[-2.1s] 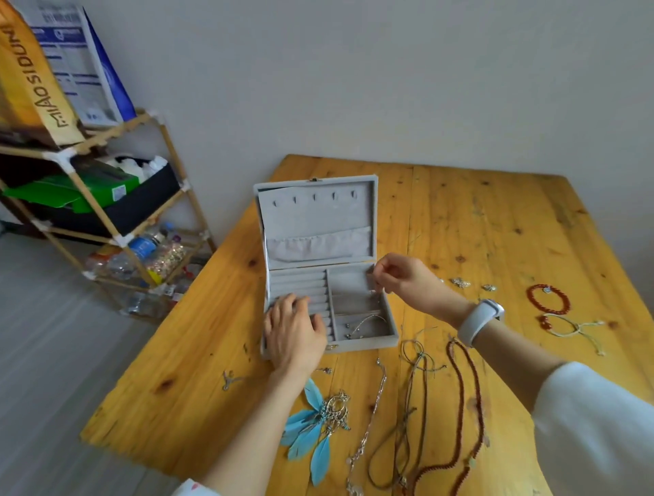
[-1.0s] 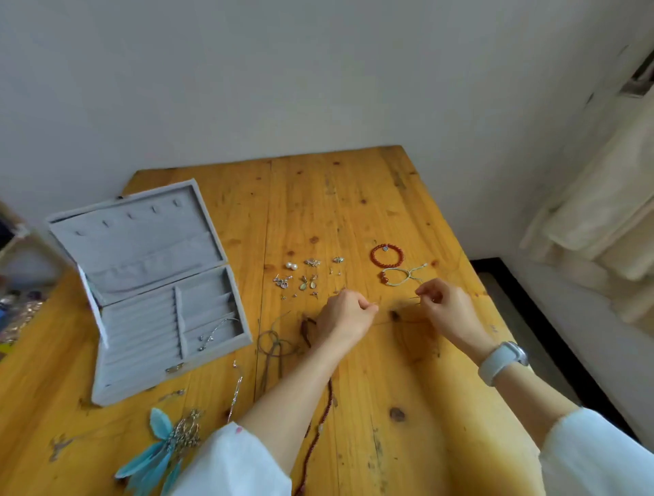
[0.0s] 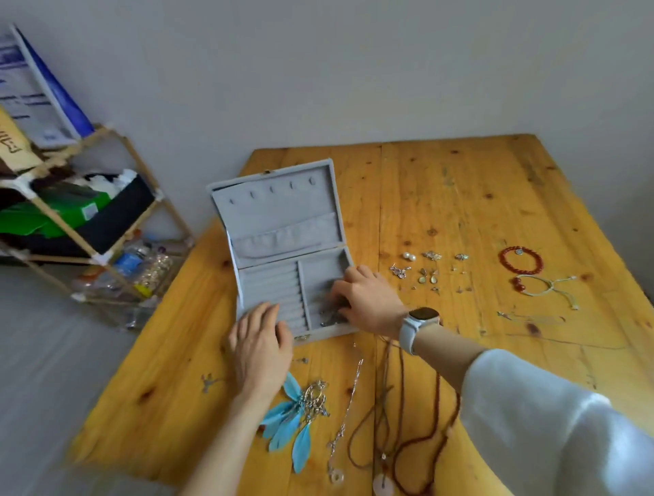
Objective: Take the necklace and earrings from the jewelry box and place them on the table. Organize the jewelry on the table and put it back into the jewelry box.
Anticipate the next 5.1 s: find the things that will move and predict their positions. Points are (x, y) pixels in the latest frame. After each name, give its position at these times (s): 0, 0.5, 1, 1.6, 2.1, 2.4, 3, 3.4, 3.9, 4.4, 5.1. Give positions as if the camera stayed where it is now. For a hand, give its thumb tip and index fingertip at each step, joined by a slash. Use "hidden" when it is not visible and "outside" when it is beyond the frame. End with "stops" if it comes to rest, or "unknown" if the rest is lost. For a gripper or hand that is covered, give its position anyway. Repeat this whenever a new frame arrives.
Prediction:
silver bangle bracelet: (332, 315) (332, 295) (487, 347) (523, 351) (551, 355) (566, 357) stops
blue feather earring: (306, 424) (306, 424) (306, 424) (306, 424) (306, 424) (306, 424) (306, 424) (306, 416) (306, 421) (324, 393) (314, 398)
blue feather earring: (287, 412) (287, 412) (287, 412) (287, 412) (287, 412) (287, 412) (287, 412) (278, 412) (278, 425) (290, 429) (275, 403)
left hand: (281, 322)/(277, 309) (281, 320)/(279, 311) (466, 358)/(468, 334) (496, 381)/(486, 357) (500, 374)/(495, 340) (449, 354)/(454, 341) (230, 424)/(239, 406) (240, 422)/(243, 402) (288, 411)/(288, 400) (286, 406)/(286, 404) (266, 386)/(265, 385)
right hand: (339, 303)/(329, 285) (345, 272)/(343, 269) (490, 330)/(488, 336) (557, 387)/(537, 340) (556, 368)/(549, 330) (504, 362)/(488, 346) (306, 389)/(302, 367) (301, 384)/(302, 378) (282, 398)/(284, 393) (324, 374)/(317, 373) (312, 372)/(307, 384)

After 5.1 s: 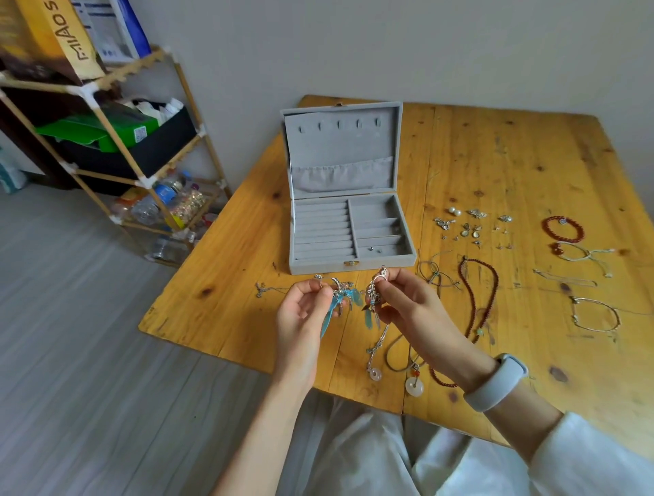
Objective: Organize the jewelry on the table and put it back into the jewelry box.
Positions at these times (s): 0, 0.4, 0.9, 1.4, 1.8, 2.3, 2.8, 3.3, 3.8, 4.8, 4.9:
blue feather earring: (373, 301) (378, 303) (380, 308) (388, 306) (388, 306) (373, 274) (364, 238) (366, 230) (380, 223) (324, 148) (323, 148)
blue feather earring: (336, 302) (348, 293) (350, 293) (354, 296) (357, 294) (333, 264) (326, 228) (329, 220) (298, 225) (303, 163) (303, 163)
left hand: (329, 287)/(330, 285) (338, 287)/(339, 283) (335, 281)/(336, 277) (347, 286)/(351, 284) (352, 286)/(358, 285) (323, 254)/(327, 253) (325, 215)/(331, 219) (330, 218)/(327, 222) (299, 223)/(302, 236) (293, 136)/(298, 134) (293, 135)/(297, 132)
right hand: (373, 279)/(369, 288) (365, 282)/(362, 294) (361, 283)/(363, 295) (367, 282)/(376, 298) (372, 282)/(379, 296) (373, 240)/(354, 245) (342, 227)/(341, 235) (348, 213)/(347, 221) (377, 209)/(359, 215) (333, 122)/(327, 120) (334, 120)/(329, 118)

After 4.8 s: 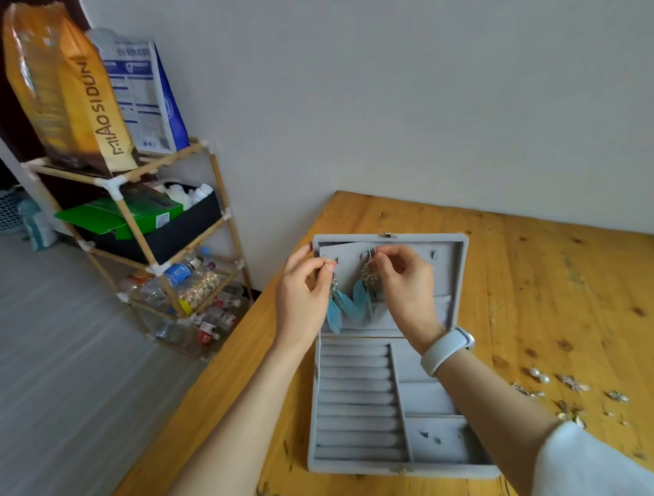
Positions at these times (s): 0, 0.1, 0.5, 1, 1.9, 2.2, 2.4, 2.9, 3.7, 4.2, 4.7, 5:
blue feather earring: (366, 286) (364, 283) (360, 281) (360, 294) (366, 281) (365, 283) (376, 277) (372, 289) (368, 298) stops
blue feather earring: (337, 302) (337, 301) (336, 303) (338, 306) (333, 312) (350, 326) (351, 331) (353, 329) (357, 325) (370, 318) (415, 294) (401, 293)
left hand: (327, 266)/(333, 262) (326, 265)/(332, 260) (327, 265)/(330, 258) (330, 268)/(333, 262) (326, 280)/(325, 273) (345, 308)/(347, 313) (347, 315)/(348, 325) (349, 327)/(351, 333) (357, 318)/(360, 315) (364, 321)/(371, 303) (355, 332)/(354, 325) (360, 336)/(357, 330)
right hand: (378, 252)/(372, 251) (380, 251)/(374, 249) (374, 248)/(370, 247) (376, 257)/(372, 265) (383, 287)/(383, 282) (387, 275)/(383, 274) (389, 278)/(388, 269) (387, 296)/(385, 282) (367, 315)/(355, 299) (377, 306)/(377, 309) (429, 245)/(424, 242) (412, 254)/(411, 250)

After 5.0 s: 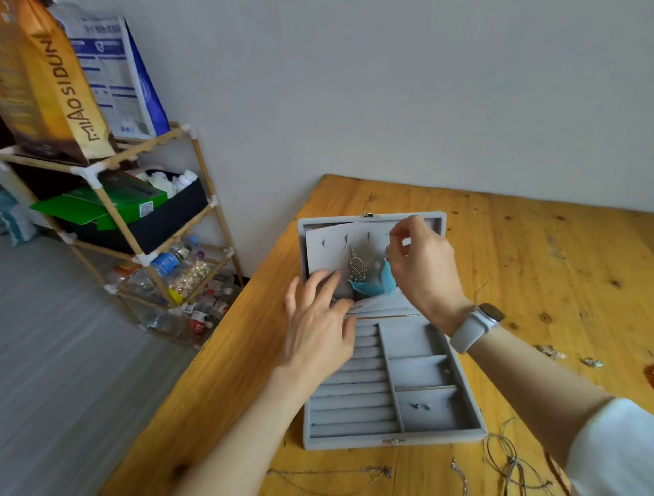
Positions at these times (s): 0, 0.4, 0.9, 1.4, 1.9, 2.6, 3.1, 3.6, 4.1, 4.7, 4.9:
blue feather earring: (387, 272) (389, 257) (361, 264) (352, 265) (347, 264) (349, 271) (349, 272) (353, 277) (359, 278) stops
left hand: (348, 315)/(346, 311) (351, 318)/(349, 308) (344, 325)/(349, 309) (345, 324)/(357, 304) (342, 324)/(354, 306) (337, 325)/(346, 304) (333, 329)/(344, 302) (338, 319)/(344, 302) (338, 303)/(342, 284) outside outside
right hand: (398, 234)/(397, 230) (404, 224)/(403, 218) (366, 229)/(360, 230) (360, 233)/(355, 233) (347, 253)/(355, 246) (346, 275)/(358, 269) (356, 279)/(359, 282) (367, 285)/(368, 288) (403, 296)/(393, 288) (467, 477)/(466, 453) (466, 476)/(466, 466)

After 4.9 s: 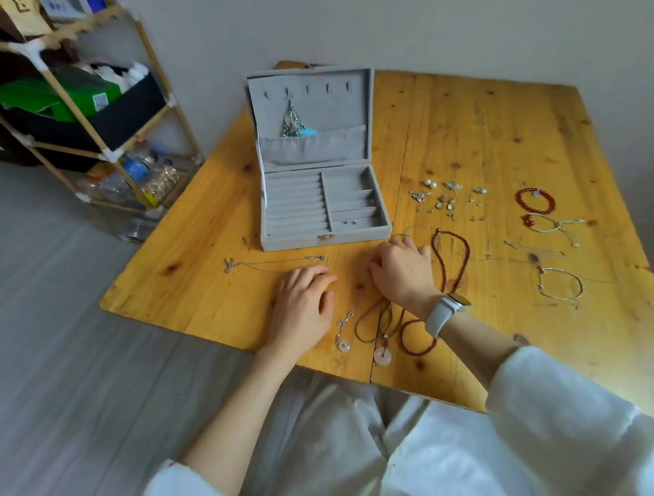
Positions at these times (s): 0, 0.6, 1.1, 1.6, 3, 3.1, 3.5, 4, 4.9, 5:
silver chain necklace with small pendant: (346, 318) (354, 264) (358, 266) (351, 280) (346, 74) (346, 74) (332, 88) (327, 85) (317, 111) (314, 110)
left hand: (330, 290)/(335, 281) (362, 286)/(373, 269) (348, 272)/(355, 274) (330, 259)/(339, 261) (301, 89)/(304, 83) (303, 92)/(306, 85) (313, 159)/(313, 148) (314, 162)/(315, 147) (309, 166)/(312, 150) (309, 168)/(313, 150)
right hand: (374, 253)/(378, 254) (358, 229)/(357, 234) (393, 236)/(390, 236) (394, 263)/(379, 258) outside outside (333, 11)/(324, 1) (321, 19)/(311, 13) (315, 76)/(310, 76) (316, 73)/(311, 75)

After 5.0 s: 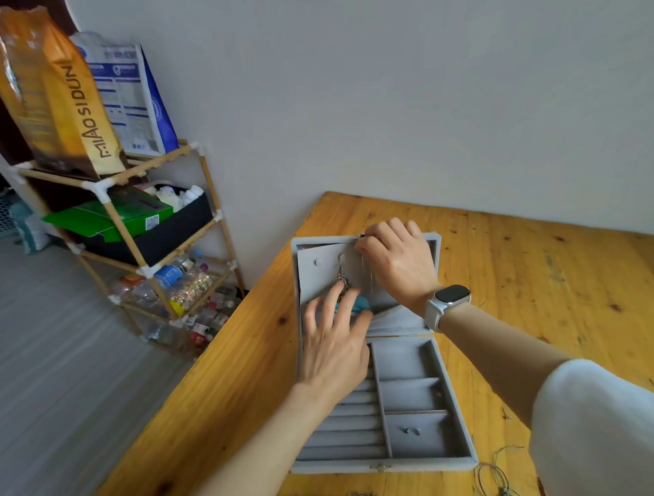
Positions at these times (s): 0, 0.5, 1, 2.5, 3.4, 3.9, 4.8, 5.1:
cord necklace with white disc pendant: (497, 476) (497, 476) (497, 476) outside outside outside outside outside
left hand: (356, 340)/(362, 317) (356, 341)/(363, 321) (358, 342)/(359, 314) outside outside/(372, 494) outside/(393, 492) outside/(460, 484) (449, 478)/(469, 479)
right hand: (372, 238)/(367, 240) (366, 240)/(379, 229) (400, 259)/(380, 237) outside (518, 492)/(496, 452) (495, 487)/(482, 463) (553, 462)/(539, 450) (564, 436)/(543, 415)

